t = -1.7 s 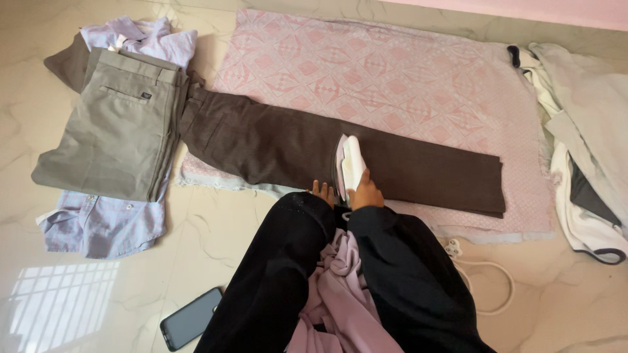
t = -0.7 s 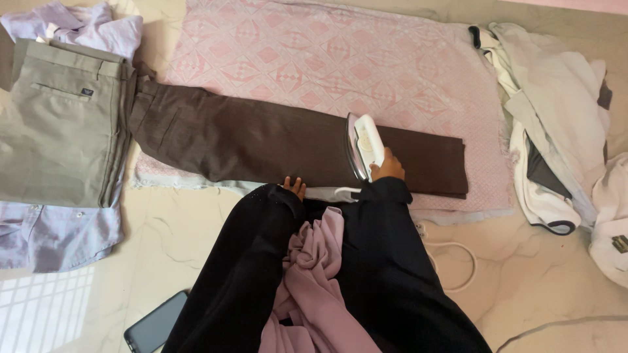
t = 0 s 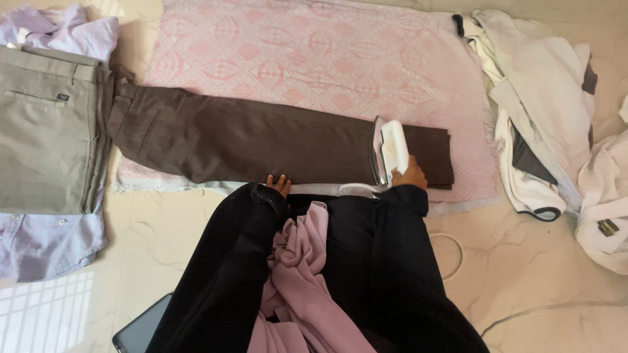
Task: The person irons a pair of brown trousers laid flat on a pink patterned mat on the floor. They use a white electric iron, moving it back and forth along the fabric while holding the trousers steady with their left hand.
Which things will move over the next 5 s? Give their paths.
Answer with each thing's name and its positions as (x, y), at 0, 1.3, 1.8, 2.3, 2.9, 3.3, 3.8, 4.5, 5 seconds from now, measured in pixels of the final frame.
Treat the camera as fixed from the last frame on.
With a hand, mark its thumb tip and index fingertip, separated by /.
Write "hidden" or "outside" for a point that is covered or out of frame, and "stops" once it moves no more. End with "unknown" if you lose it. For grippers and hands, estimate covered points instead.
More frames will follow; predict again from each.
white electric iron: (390, 152) (426, 163) (426, 158) (401, 169) (341, 157) (320, 161) (309, 141) (309, 144) (355, 142)
right hand: (394, 171)/(408, 157) (421, 181)/(440, 175) (421, 177)/(439, 171) (402, 188)/(417, 175) (350, 175)/(360, 156) (327, 183)/(340, 161) (315, 162)/(328, 141) (323, 162)/(332, 142) (363, 163)/(376, 149)

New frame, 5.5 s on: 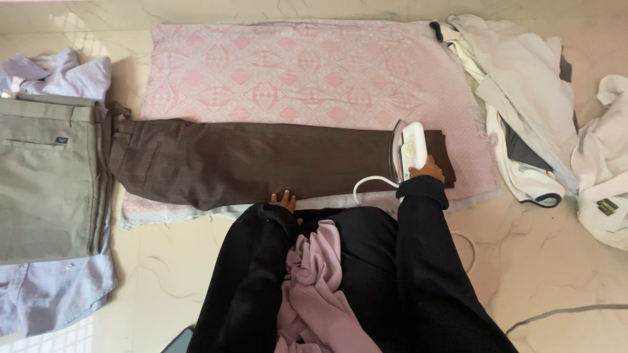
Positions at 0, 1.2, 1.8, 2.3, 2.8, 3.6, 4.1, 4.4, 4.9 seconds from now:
white electric iron: (410, 152) (326, 161) (288, 161) (290, 193) (312, 160) (408, 160) (416, 177) (410, 167) (346, 163)
left hand: (300, 221)/(293, 196) (298, 214)/(286, 193) (293, 209)/(280, 189) (286, 203)/(271, 190) (290, 211)/(278, 192) (296, 220)/(285, 192) (297, 214)/(284, 191) (292, 211)/(277, 191) (223, 184)/(203, 200)
right hand: (410, 171)/(424, 165) (344, 175)/(346, 154) (304, 177)/(308, 153) (310, 208)/(308, 181) (327, 175)/(331, 153) (410, 180)/(427, 165) (418, 198)/(436, 182) (422, 184)/(429, 163) (365, 176)/(367, 155)

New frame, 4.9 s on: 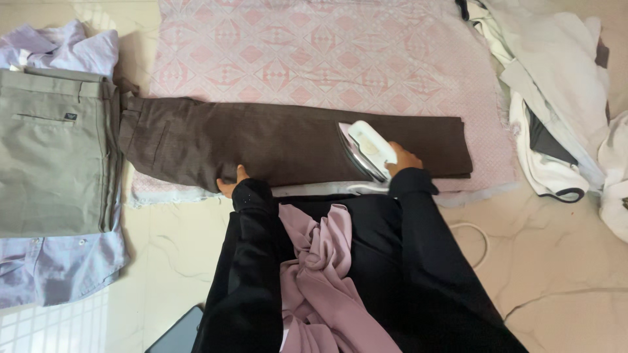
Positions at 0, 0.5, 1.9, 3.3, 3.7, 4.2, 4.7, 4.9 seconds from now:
white electric iron: (368, 150) (388, 162) (302, 164) (305, 147) (308, 139) stops
left hand: (239, 166)/(219, 181) (211, 175)/(198, 195) (226, 187)/(218, 173) (317, 203)/(307, 176) (290, 170)/(284, 149) (198, 125)/(209, 123) (359, 214)/(341, 201) (387, 242)/(380, 240)
right hand: (387, 165)/(391, 143) (396, 182)/(410, 161) (330, 171)/(322, 150) (319, 162)/(326, 140) (272, 220)/(276, 205) outside/(264, 350) (303, 143)/(307, 132) (314, 122)/(316, 112)

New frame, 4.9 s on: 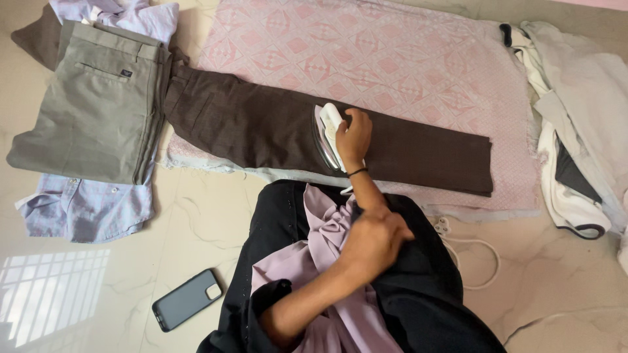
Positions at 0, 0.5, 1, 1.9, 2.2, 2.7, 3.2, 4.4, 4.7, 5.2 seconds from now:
white electric iron: (332, 136) (327, 145) (330, 156) (410, 168) (457, 170) (432, 186) (354, 168) (282, 152) (283, 172) (279, 142)
left hand: (405, 239)/(398, 236) (354, 235)/(357, 229) (322, 195)/(320, 174) (327, 210)/(321, 184) (327, 211)/(320, 183) (329, 207)/(318, 185) (316, 198)/(308, 178) (296, 195)/(281, 178) (296, 192)/(282, 174) (342, 202)/(329, 186)
right hand: (345, 123)/(349, 113) (333, 151)/(342, 129) (335, 182)/(340, 149) (411, 192)/(426, 164) (454, 190)/(476, 166) (436, 213)/(450, 184) (364, 194)/(367, 162) (306, 179)/(300, 146) (313, 198)/(303, 167) (296, 158)/(303, 133)

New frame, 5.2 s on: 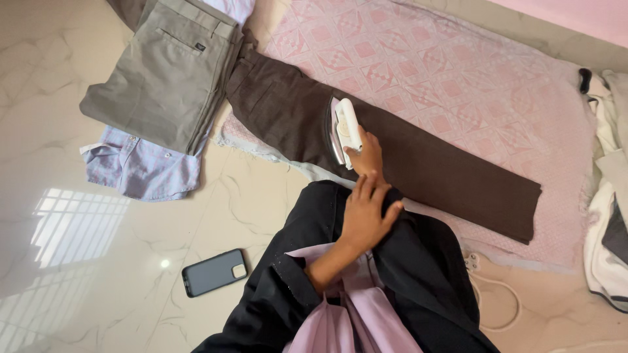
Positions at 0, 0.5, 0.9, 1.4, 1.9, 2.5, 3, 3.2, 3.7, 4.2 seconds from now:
white electric iron: (343, 130) (345, 127) (345, 127) (345, 127) (345, 127) (345, 127) (345, 127) (345, 127) (344, 139) (350, 145)
left hand: (396, 205)/(385, 186) (437, 262)/(415, 222) outside/(498, 347) outside (396, 254)/(399, 249) (324, 138)/(319, 132) (274, 74)/(271, 70) (368, 173)/(369, 163) (345, 202)/(339, 190) (454, 306)/(439, 283)
right hand: (347, 149)/(362, 125) (392, 110)/(406, 99) (381, 123)/(375, 107) (486, 82)/(474, 82) (359, 158)/(354, 140) (281, 322)/(293, 307) outside outside (344, 160)/(358, 137) (359, 169)/(360, 144)

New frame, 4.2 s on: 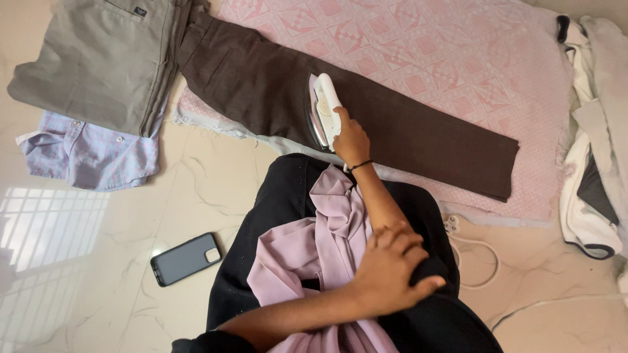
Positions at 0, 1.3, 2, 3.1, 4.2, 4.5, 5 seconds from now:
white electric iron: (325, 111) (449, 146) (472, 171) (395, 137) (381, 121) stops
left hand: (435, 275)/(420, 252) (373, 236)/(372, 212) (324, 171)/(312, 160) (336, 166)/(332, 157) (420, 347)/(413, 333) outside outside
right hand: (338, 137)/(337, 109) (442, 170)/(468, 156) (457, 192)/(487, 188) (409, 157)/(418, 135) (440, 63)/(453, 62) (363, 99)/(368, 85) (491, 39)/(483, 40)

